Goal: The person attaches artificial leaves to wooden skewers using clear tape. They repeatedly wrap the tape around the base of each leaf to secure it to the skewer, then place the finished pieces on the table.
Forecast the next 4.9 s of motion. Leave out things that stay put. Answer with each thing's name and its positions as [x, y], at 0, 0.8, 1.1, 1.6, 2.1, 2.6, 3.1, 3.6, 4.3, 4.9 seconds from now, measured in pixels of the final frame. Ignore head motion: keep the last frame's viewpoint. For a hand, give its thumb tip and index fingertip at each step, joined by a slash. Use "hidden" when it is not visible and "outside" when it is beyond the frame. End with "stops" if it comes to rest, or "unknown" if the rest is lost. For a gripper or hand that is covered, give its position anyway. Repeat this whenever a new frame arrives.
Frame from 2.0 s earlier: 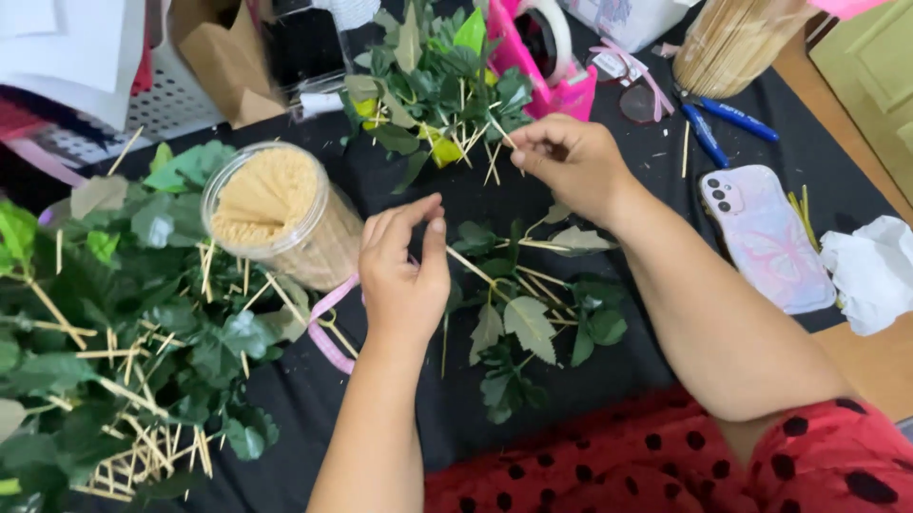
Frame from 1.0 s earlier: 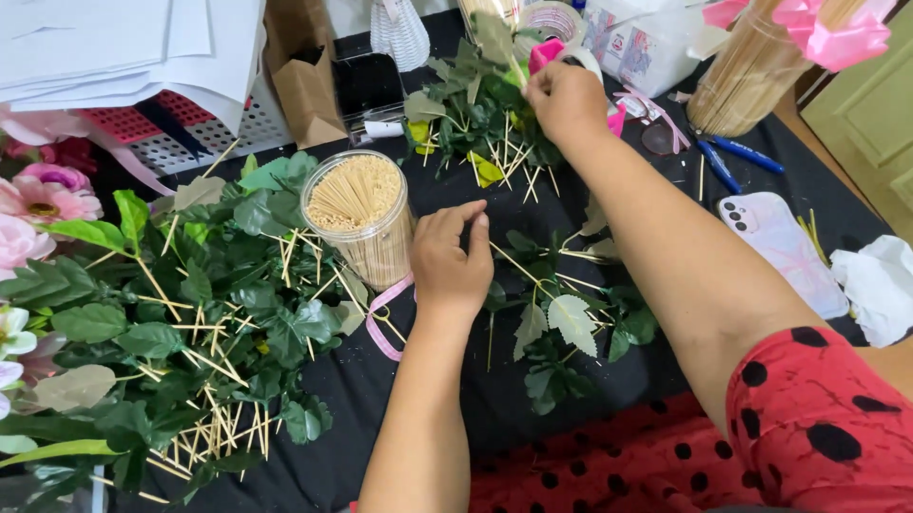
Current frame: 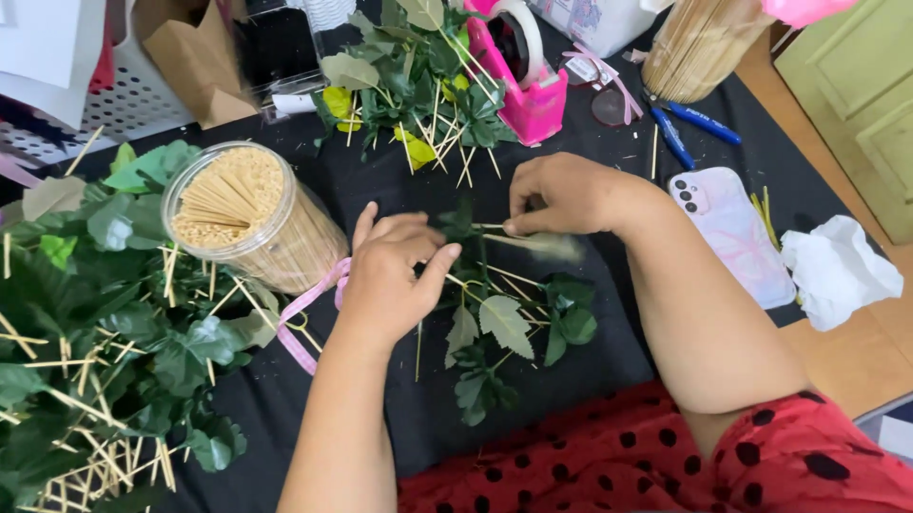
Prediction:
three-leaf gray-green sprig on a skewer: [535, 238] [474, 178] [462, 187] [457, 195] [442, 186] [439, 183] [446, 188] stops
left hand: [459, 249]/[442, 270] [440, 230]/[445, 221] [454, 249]/[451, 224] [452, 244]/[452, 230] [441, 237]/[444, 231] [437, 235]/[438, 227] [440, 240]/[443, 231] stops
right hand: [511, 227]/[518, 224] [494, 174]/[490, 183] [483, 184]/[472, 195] [469, 200]/[465, 200] [526, 136]/[544, 75] [537, 113]/[585, 52] [566, 74]/[562, 95] [578, 71]/[577, 85] [595, 84]/[601, 87] [578, 85]/[589, 94]

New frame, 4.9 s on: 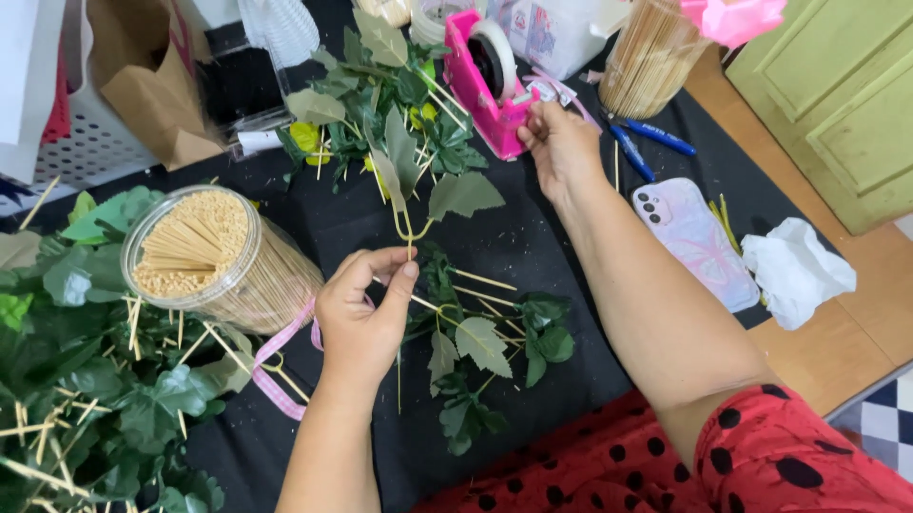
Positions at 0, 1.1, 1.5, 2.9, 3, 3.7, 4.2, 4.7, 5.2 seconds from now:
three-leaf gray-green sprig on a skewer: [412, 212] [375, 197] [405, 200] [406, 206] [397, 200] [418, 202] [421, 206] stops
piece of clear tape: [532, 97] [448, 204] [437, 235] [426, 249] [429, 246] [423, 250] [425, 249] [429, 258] hidden
left hand: [411, 264]/[410, 254] [399, 258]/[389, 235] [418, 270]/[414, 233] [420, 270]/[419, 244] [409, 266]/[399, 233] [429, 266]/[416, 239] [429, 266]/[421, 243] [429, 269]/[424, 255] [429, 271]/[423, 254]
right hand: [531, 104]/[542, 113] [460, 197]/[466, 204] [440, 238]/[440, 241] [434, 255]/[430, 246] [438, 250]/[436, 245] [422, 254]/[430, 243] [429, 249]/[441, 243] [424, 258]/[430, 244] [422, 261]/[426, 241]

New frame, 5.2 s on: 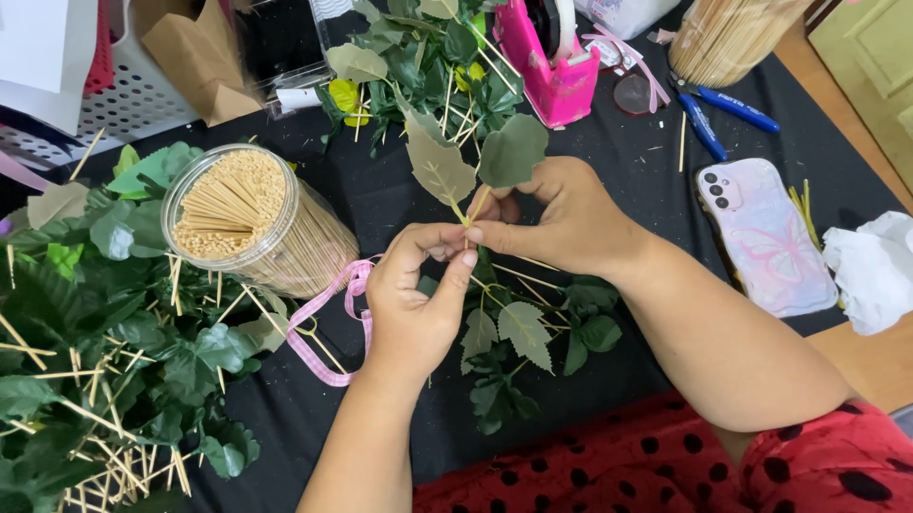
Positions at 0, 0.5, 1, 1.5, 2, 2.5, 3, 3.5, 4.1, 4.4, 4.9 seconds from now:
three-leaf gray-green sprig on a skewer: [466, 185] [472, 183] [474, 180] [469, 183] [469, 202] [469, 195] [443, 202] [461, 207] [454, 189] [451, 190] [438, 190]
left hand: [468, 250]/[463, 232] [462, 246]/[421, 206] [460, 237]/[463, 230] [463, 242]/[462, 226] [457, 253]/[461, 251] [461, 246]/[455, 234] [434, 245]/[450, 241] [452, 251]/[470, 257] [453, 242]/[449, 231] [455, 243]/[445, 227] [446, 242]/[426, 206]
right hand: [462, 239]/[468, 218] [466, 225]/[466, 206] [465, 222]/[470, 200] [459, 227]/[464, 208] [474, 235]/[471, 228] [469, 228]/[475, 232] [470, 227]/[464, 239] [467, 236]/[458, 226] [470, 227]/[476, 219] [468, 230]/[467, 224] [466, 214]/[453, 221]

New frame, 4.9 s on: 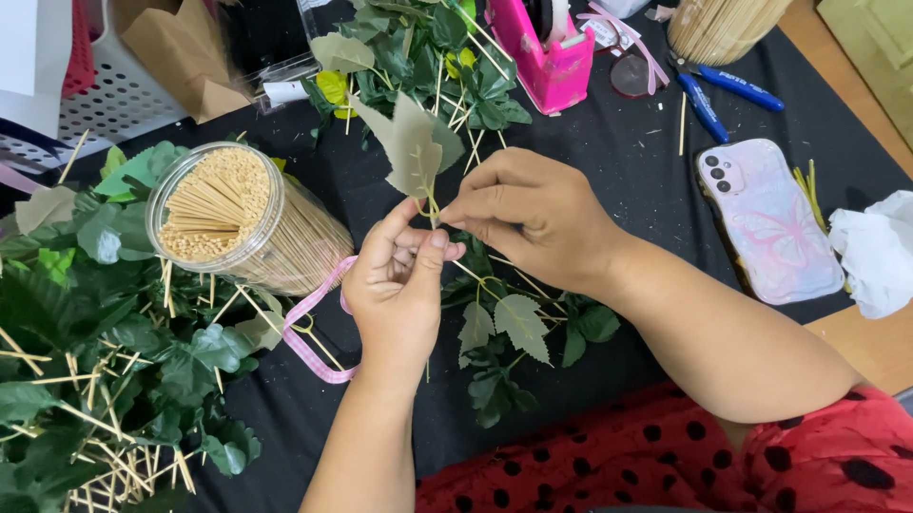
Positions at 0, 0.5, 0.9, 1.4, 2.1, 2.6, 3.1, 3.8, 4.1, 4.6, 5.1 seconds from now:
three-leaf gray-green sprig on a skewer: [427, 184] [432, 188] [443, 202] [447, 198] [460, 201] [463, 205] [478, 207] [496, 218] [495, 219] stops
left hand: [438, 236]/[416, 200] [438, 238]/[430, 219] [452, 241]/[441, 242] [453, 242]/[443, 229] [465, 257]/[459, 237] [464, 258]/[464, 228] [465, 256]/[463, 214] [460, 253]/[474, 249] [458, 253]/[472, 249] [455, 247]/[468, 245] [452, 245]/[464, 246]
right hand: [455, 207]/[442, 216] [456, 220]/[435, 214] [468, 219]/[453, 195] [469, 223]/[443, 221] [478, 231]/[445, 209] [476, 224]/[442, 203] [489, 223]/[453, 179] [496, 237]/[460, 164] [498, 236]/[463, 163] [488, 233]/[466, 154] [481, 234]/[464, 158]

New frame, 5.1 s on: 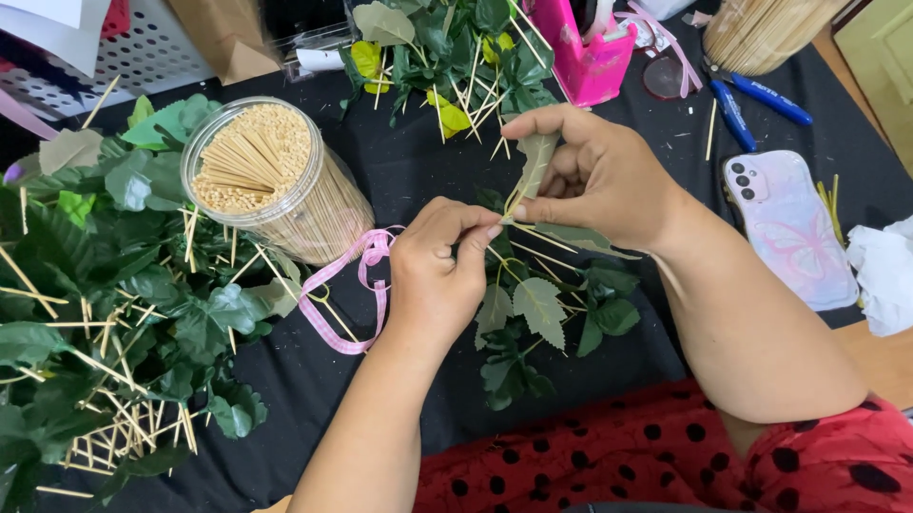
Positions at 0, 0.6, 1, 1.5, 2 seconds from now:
three-leaf gray-green sprig on a skewer: [525, 200] [526, 201] [522, 196] [513, 176] [479, 168]
left hand: [486, 222]/[498, 224] [487, 223]/[499, 227] [489, 219]/[498, 222] [481, 212]/[482, 211] [463, 209]/[461, 209]
right hand: [517, 214]/[506, 136] [515, 219]/[503, 153] [513, 214]/[507, 155] [505, 201]/[512, 119] [518, 168]/[522, 126]

